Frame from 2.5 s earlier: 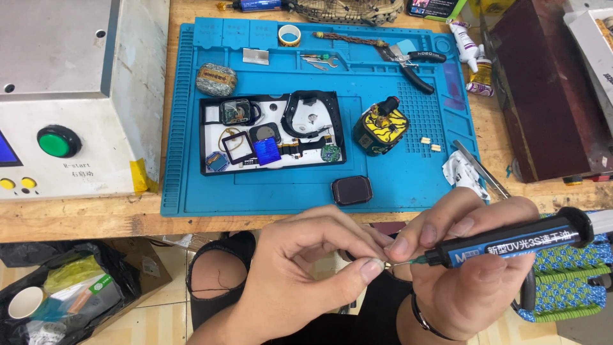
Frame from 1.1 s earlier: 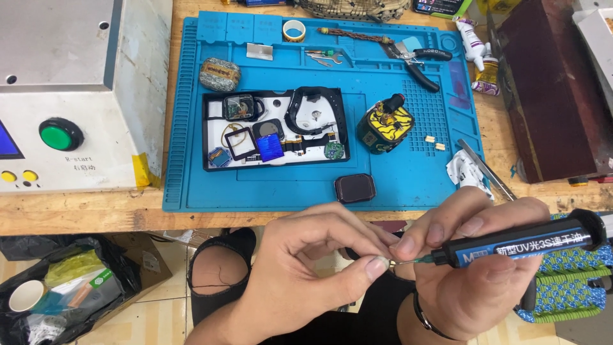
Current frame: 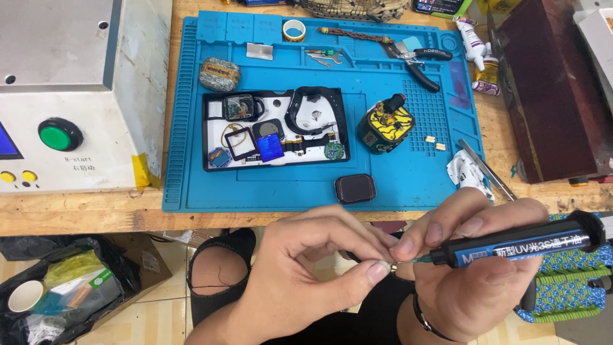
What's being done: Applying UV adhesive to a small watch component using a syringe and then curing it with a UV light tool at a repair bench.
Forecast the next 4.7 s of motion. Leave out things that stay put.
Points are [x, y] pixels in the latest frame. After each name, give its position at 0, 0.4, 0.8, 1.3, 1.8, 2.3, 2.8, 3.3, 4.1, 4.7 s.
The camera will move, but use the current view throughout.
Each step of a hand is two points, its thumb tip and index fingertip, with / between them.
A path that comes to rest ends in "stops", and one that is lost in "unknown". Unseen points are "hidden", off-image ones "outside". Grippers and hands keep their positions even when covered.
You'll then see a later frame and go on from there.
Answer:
right hand: [514, 262]/[477, 231] [507, 261]/[474, 228] [507, 260]/[474, 229] [516, 254]/[476, 230] [515, 252]/[474, 229] [500, 260]/[474, 229] [500, 254]/[473, 228] [502, 252]/[475, 227] [505, 250]/[475, 229] [506, 249]/[476, 232]

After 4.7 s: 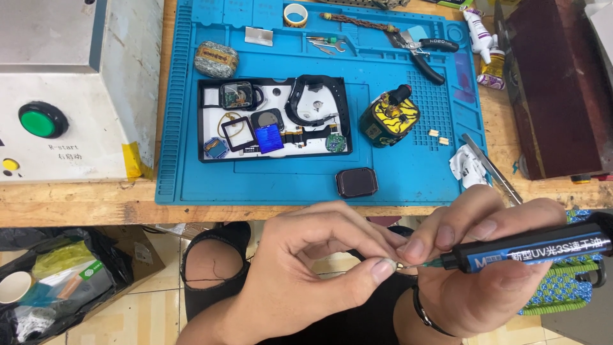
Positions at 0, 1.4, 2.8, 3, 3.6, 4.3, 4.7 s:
black UV adhesive syringe: [529, 245] [537, 231] [520, 215] [518, 221] [509, 228] stops
tiny metal watch component: [400, 265] [398, 248] [388, 276] [388, 279] stops
left hand: [389, 264]/[390, 260] [386, 250]/[388, 248] [380, 273]/[378, 275] [379, 279]/[379, 273] [377, 279]/[378, 275] stops
right hand: [525, 252]/[489, 232] [538, 248]/[493, 216] [495, 251]/[565, 185] [484, 261]/[555, 194] [471, 269]/[569, 195] [468, 272]/[554, 204] [466, 270]/[556, 198]

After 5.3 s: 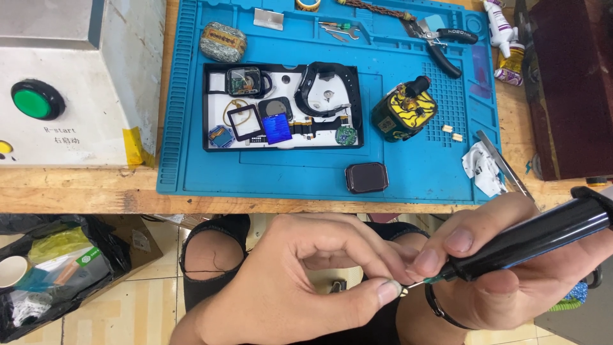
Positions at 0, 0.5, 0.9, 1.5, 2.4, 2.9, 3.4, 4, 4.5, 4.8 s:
black UV adhesive syringe: [533, 236] [532, 237] [532, 236] [532, 237] [535, 235] [536, 236] [537, 236] [580, 175] [473, 157] [466, 154]
tiny metal watch component: [404, 291] [403, 292] [403, 292] [403, 293] [406, 293] [406, 295] [407, 295] [384, 222] [388, 203] [392, 211]
left hand: [395, 286]/[400, 284] [395, 287]/[396, 286] [393, 287]/[397, 283] [395, 284]/[398, 285] [395, 286]/[402, 285] [395, 285]/[404, 287] [398, 285]/[404, 286] [370, 227]/[377, 224] [378, 206]/[381, 209] [379, 216]/[387, 215]
right hand: [491, 279]/[591, 205] [487, 277]/[593, 206] [485, 276]/[611, 201] [486, 277]/[594, 207] [491, 275]/[596, 200] [485, 277]/[602, 201] [490, 274]/[595, 206] [560, 189]/[529, 188] [453, 174]/[488, 120] [444, 176]/[483, 120]

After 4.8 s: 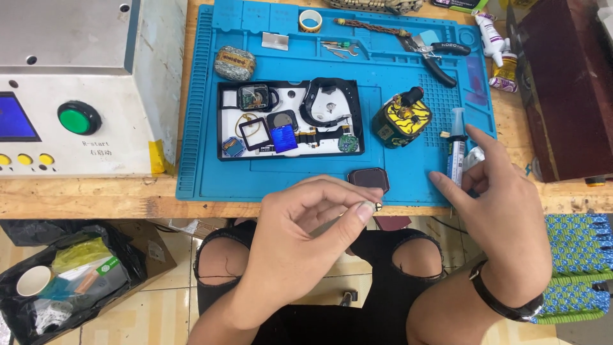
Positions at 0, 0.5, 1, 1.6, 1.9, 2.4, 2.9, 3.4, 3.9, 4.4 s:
black UV adhesive syringe: [456, 158] [463, 127] stops
tiny metal watch component: [378, 206] [386, 214] [362, 204] [396, 209] [405, 216] [401, 214] [400, 216] [398, 210] [399, 215] [411, 218]
yellow and black UV curing light: [400, 120] [400, 120] [400, 120] [465, 180] [460, 191] [450, 190] [452, 198] [446, 190] [446, 184] [464, 190]
left hand: [368, 210]/[374, 210] [375, 215]/[380, 215] [352, 203]/[360, 201] [387, 207]/[385, 210] [396, 216]/[396, 211] [392, 215]/[393, 211] [392, 217]/[388, 217] [392, 210]/[387, 211] [396, 212]/[394, 212] [407, 215]/[405, 215]
right hand: [437, 179]/[471, 126] [448, 154]/[492, 111] [389, 143]/[448, 87] [500, 216]/[498, 134] [498, 234]/[499, 146] [483, 238]/[489, 145] [471, 243]/[500, 157] [468, 230]/[480, 147] [489, 232]/[477, 142] [514, 243]/[506, 150]

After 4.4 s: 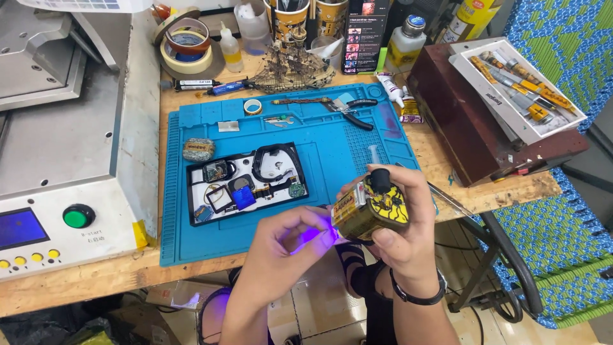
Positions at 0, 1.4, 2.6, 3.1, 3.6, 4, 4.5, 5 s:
right hand: [379, 235]/[376, 173] [377, 236]/[374, 175] [388, 234]/[385, 176] [386, 236]/[384, 176] [388, 236]/[388, 178] [386, 238]/[384, 178] stops

